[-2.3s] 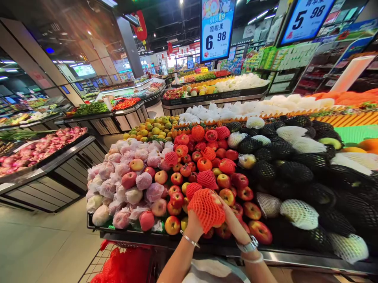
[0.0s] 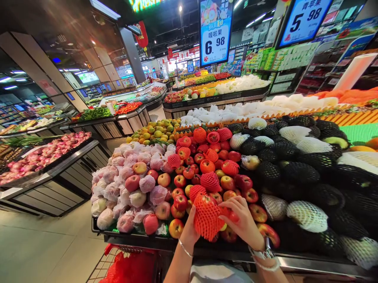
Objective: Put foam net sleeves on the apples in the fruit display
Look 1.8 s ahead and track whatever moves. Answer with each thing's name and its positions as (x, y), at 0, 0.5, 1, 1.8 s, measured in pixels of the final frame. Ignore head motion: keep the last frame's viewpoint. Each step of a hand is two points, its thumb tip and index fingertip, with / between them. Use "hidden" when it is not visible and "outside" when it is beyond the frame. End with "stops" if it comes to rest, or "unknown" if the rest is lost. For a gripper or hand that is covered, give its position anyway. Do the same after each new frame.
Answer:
red apple: (207, 214) (212, 208) (207, 206) (216, 213)
orange-red foam net sleeve: (207, 218) (212, 208) (207, 206) (216, 216)
left hand: (194, 205)/(206, 204) (201, 205)/(199, 193) (200, 204)/(200, 194) (222, 211)/(223, 196)
right hand: (219, 213)/(218, 206) (217, 213)/(223, 196) (214, 208)/(218, 190) (234, 216)/(224, 199)

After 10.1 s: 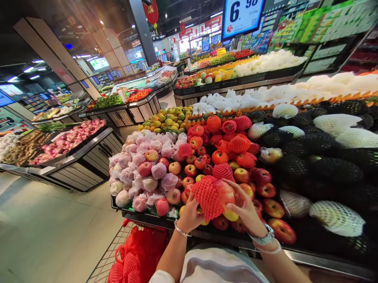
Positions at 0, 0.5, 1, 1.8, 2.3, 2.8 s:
red apple: (222, 194) (216, 200) (218, 200) (215, 214) (212, 211) (217, 216)
red foam net sleeve: (207, 197) (214, 197) (215, 200) (215, 214) (212, 215) (218, 218)
left hand: (210, 214)/(208, 197) (216, 213)/(213, 194) (186, 192)/(194, 187) (204, 219)/(217, 205) (213, 246)/(202, 196) (229, 238)/(205, 200)
right hand: (226, 203)/(223, 181) (228, 199)/(217, 183) (224, 206)/(219, 185) (217, 195)/(205, 198) (225, 220)/(210, 202) (225, 219)/(212, 205)

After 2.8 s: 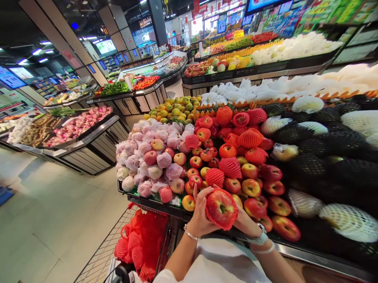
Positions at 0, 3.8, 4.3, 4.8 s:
red apple: (221, 208) hidden hidden (127, 229)
red foam net sleeve: (221, 210) hidden hidden (127, 229)

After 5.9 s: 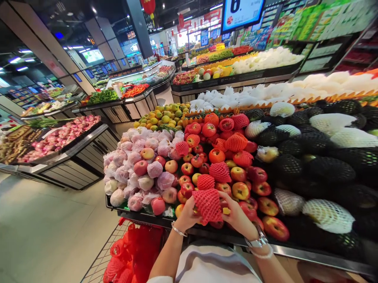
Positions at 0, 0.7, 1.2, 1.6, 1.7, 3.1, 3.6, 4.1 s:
pink-red foam net sleeve: (208, 205) (198, 199) (203, 200) (207, 201) (208, 201) (209, 204) (212, 201) (213, 207)
yellow-red apple: (240, 190) (240, 190) (240, 189) (236, 195) (232, 192) (222, 202) (221, 199) (219, 207)
left hand: (206, 214)/(206, 197) (193, 199)/(191, 190) unknown
right hand: (217, 213)/(211, 194) (250, 190)/(253, 183) (236, 190)/(242, 181) (246, 200)/(246, 183) (242, 199)/(241, 182) (230, 203)/(221, 188) (233, 198)/(220, 186) (224, 200)/(208, 202)

